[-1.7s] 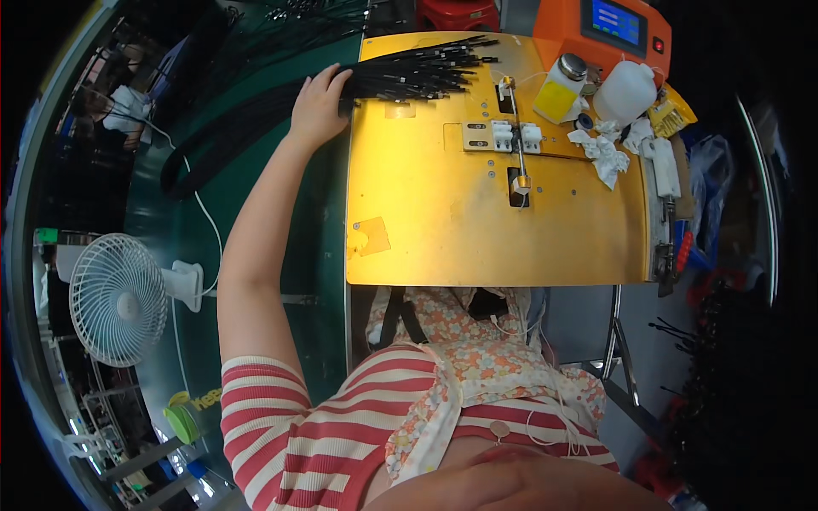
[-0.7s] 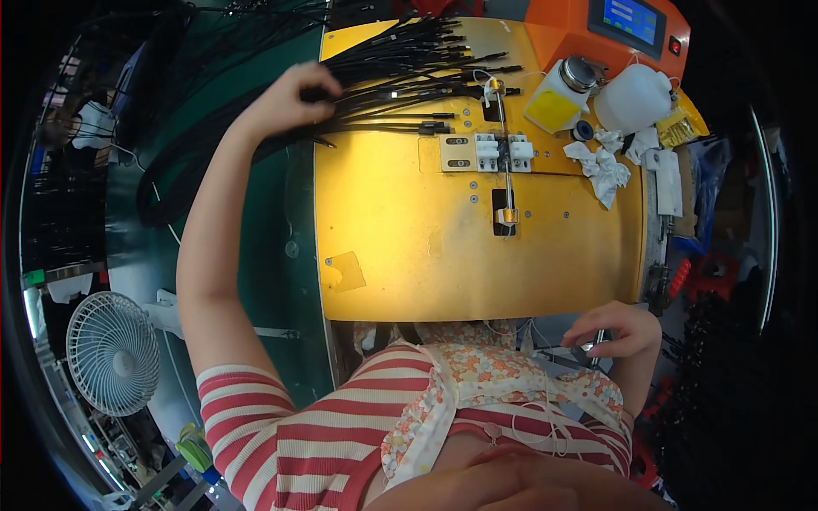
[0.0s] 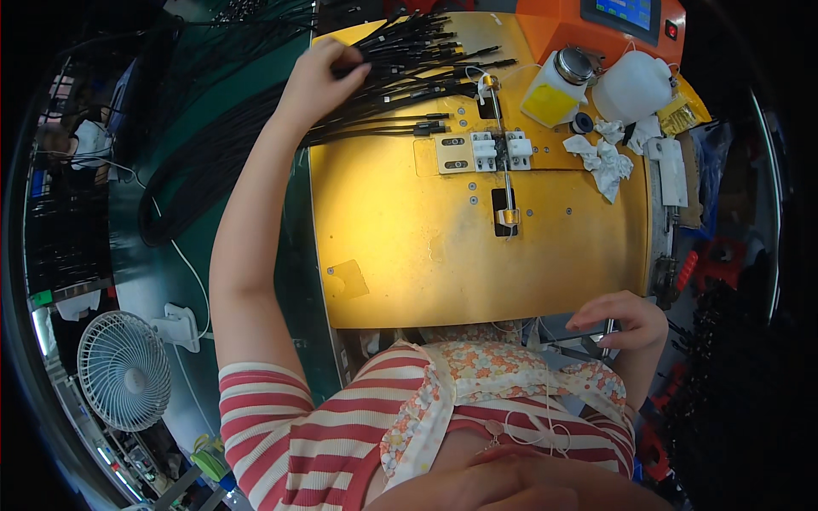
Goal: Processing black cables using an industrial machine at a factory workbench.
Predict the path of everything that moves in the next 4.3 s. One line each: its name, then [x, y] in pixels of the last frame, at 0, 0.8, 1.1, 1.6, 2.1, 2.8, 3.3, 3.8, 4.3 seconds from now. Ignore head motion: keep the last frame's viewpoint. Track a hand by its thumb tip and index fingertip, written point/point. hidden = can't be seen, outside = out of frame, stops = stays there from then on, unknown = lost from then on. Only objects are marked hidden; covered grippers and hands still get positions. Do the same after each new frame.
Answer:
large bundle of black cables: [297, 100] [278, 103] stops
small bunch of black cables: [345, 130] [374, 214] [391, 201] [404, 184] [389, 167] [386, 163] [385, 165] [383, 167] [383, 200]
left hand: [362, 73]/[355, 62] [376, 199]/[383, 188] [456, 212]/[475, 191] [466, 186]/[484, 159] [450, 169]/[474, 142] [436, 169]/[481, 149] [434, 170]/[477, 153] [441, 173]/[466, 149] [441, 212]/[464, 196]
right hand: [598, 347]/[574, 327] [514, 234]/[523, 170] [517, 199]/[500, 173] [515, 191]/[514, 176] [527, 154]/[524, 142] [509, 150]/[510, 146] [513, 162]/[510, 152] [523, 169]/[516, 156] [519, 192]/[515, 175]

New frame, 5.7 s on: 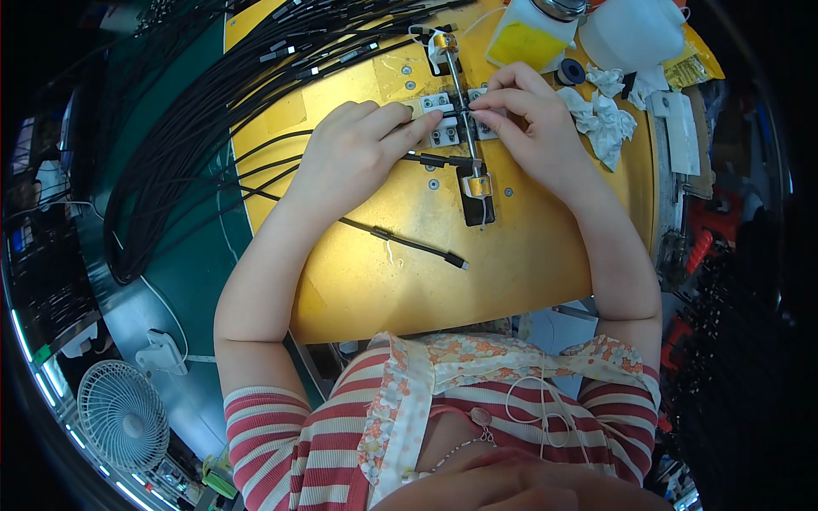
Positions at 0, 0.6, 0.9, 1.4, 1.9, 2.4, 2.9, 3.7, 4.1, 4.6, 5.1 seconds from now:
small bunch of black cables: [320, 151] [316, 157] [314, 160] [328, 213] [352, 231] stops
left hand: [401, 143]/[435, 117] [402, 147]/[433, 118] [398, 153]/[428, 119] [420, 207]/[420, 181] [421, 152]/[442, 124] [406, 147]/[438, 118] [405, 146]/[439, 120] [435, 233]/[439, 202] [446, 203]/[438, 171] [435, 172]/[437, 155] [407, 149]/[439, 118]
right hand: [481, 117]/[480, 110] [478, 171]/[478, 161] [486, 150]/[483, 134] [496, 177]/[494, 171] [490, 136]/[490, 126] [486, 120]/[489, 114] [489, 127]/[494, 120] [475, 193]/[474, 169] [495, 183]/[494, 174] [486, 160]/[485, 147] [481, 117]/[481, 112]

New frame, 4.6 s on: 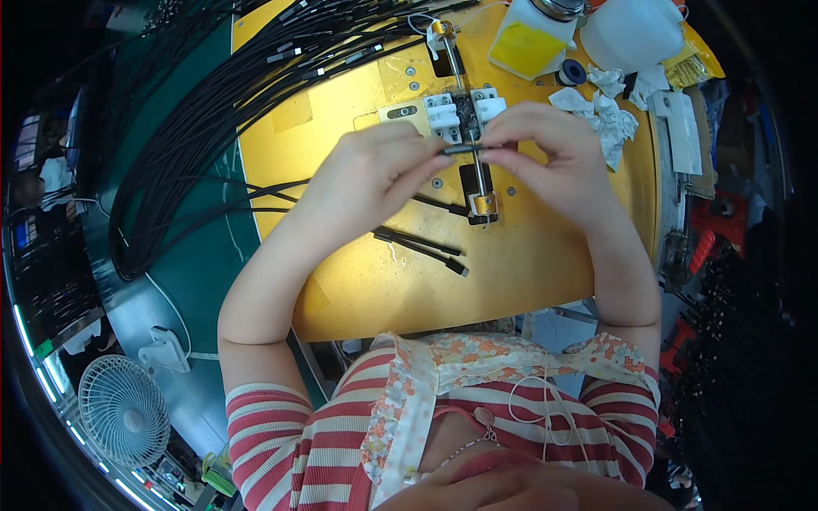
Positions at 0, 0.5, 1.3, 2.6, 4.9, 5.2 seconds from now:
small bunch of black cables: [360, 225] [360, 225] [360, 225] [311, 223] [343, 324] [343, 324]
left hand: [438, 168]/[440, 152] [411, 146]/[443, 116] [412, 135]/[445, 112] [291, 229]/[285, 218] unknown
right hand: [488, 156]/[487, 144] [484, 116]/[484, 111] [479, 171]/[482, 159] [754, 380]/[756, 359] unknown

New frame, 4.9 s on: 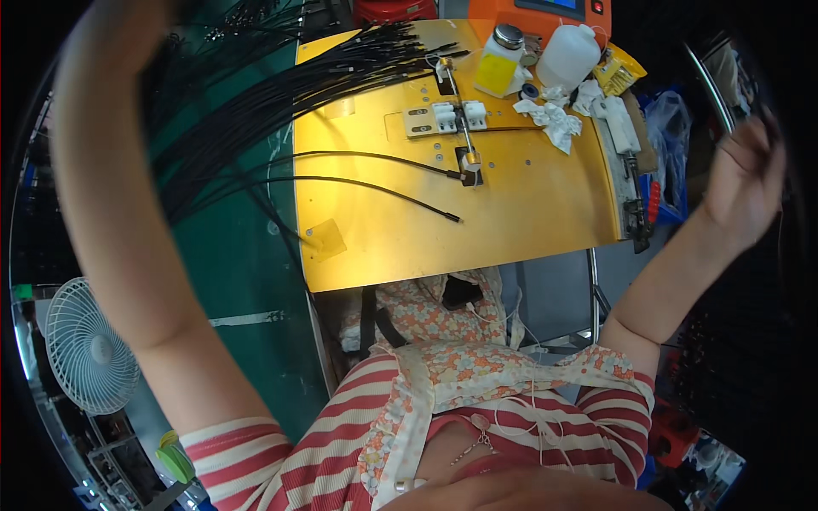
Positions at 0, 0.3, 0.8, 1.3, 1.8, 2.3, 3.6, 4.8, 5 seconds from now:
single black cable: [754, 121] [500, 104] [447, 135] [458, 133] [453, 126] [456, 141] [464, 155] [446, 172] [450, 173]
crumpled white tissue: [534, 112] [534, 112] [534, 112] [534, 112] [534, 112] [534, 112] [534, 112] [473, 182] [489, 180]
left hand: outside [230, 154]/[227, 69] [435, 158]/[440, 148] [448, 148]/[458, 127] [436, 143]/[468, 120] [458, 155]/[460, 138] [450, 168]/[464, 136] [437, 176]/[446, 157] [438, 174]/[445, 159]

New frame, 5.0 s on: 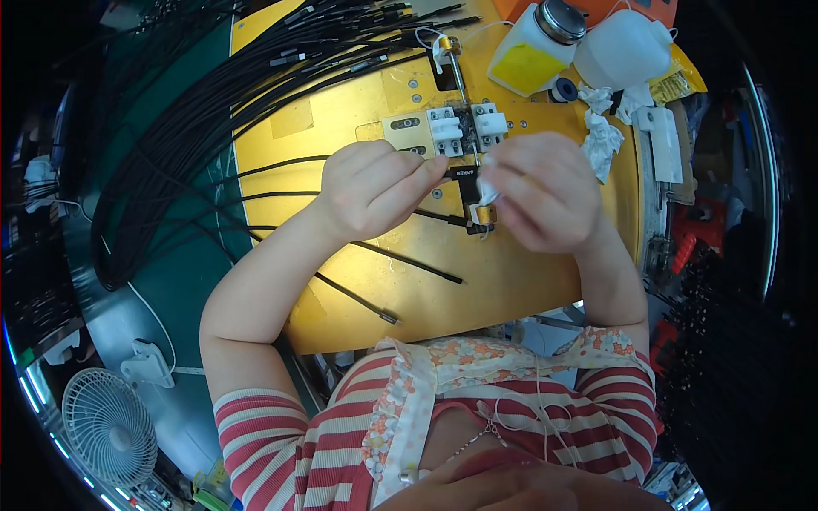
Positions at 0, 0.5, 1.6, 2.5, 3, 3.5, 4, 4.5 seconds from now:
single black cable: [445, 174] [429, 179] [441, 169] [435, 173] [436, 162] [438, 153] [446, 149] [445, 135]
crumpled white tissue: [488, 189] [444, 185] [515, 182] [458, 177] [553, 166] [591, 128] [588, 154] [588, 154]
left hand: [432, 172]/[439, 162] [432, 175]/[438, 163] [430, 175]/[430, 162] [439, 183]/[432, 175] [423, 167]/[421, 161] [423, 158]/[431, 141] [415, 161]/[442, 136] [419, 157]/[452, 134]
right hand: [501, 189]/[493, 168] [471, 213]/[459, 197] [521, 204]/[519, 191] [475, 192]/[460, 163] [549, 167]/[556, 153] [592, 127]/[584, 107] [500, 168]/[497, 145] [484, 137]/[485, 129]

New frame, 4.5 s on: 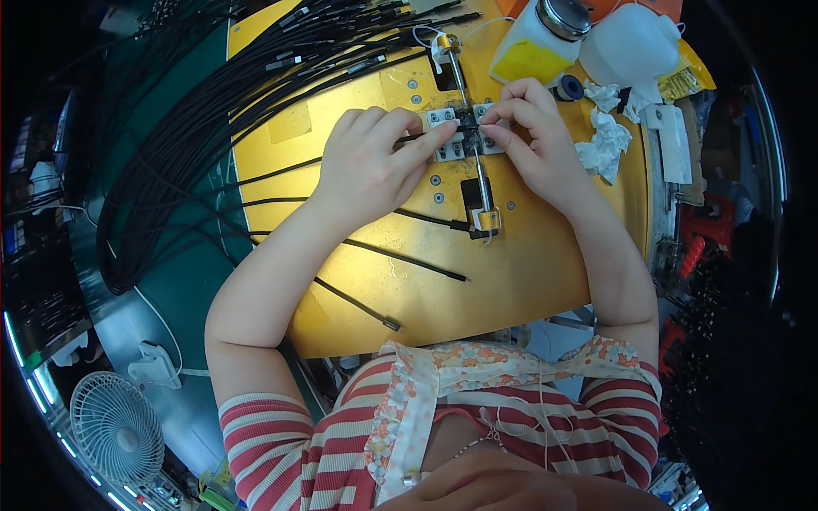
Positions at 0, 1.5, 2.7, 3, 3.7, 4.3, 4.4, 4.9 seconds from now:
single black cable: [447, 130] [421, 122] hidden hidden hidden hidden hidden hidden
handful of black cables: hidden hidden [293, 97] [195, 109] [262, 240] [256, 240] [272, 219] [298, 219]
left hand: [421, 153]/[455, 129] [398, 138]/[413, 113] [302, 100]/[283, 94] [216, 110]/[215, 102] [293, 212]/[273, 213] [280, 200]/[248, 217] [281, 197]/[249, 216] [269, 179]/[245, 195]
right hand: [488, 132]/[490, 124] [485, 126]/[482, 114] [488, 122]/[486, 113] [515, 140]/[508, 128] [346, 289]/[343, 291] [423, 279]/[426, 248] [441, 289]/[450, 255] [420, 291]/[441, 307]

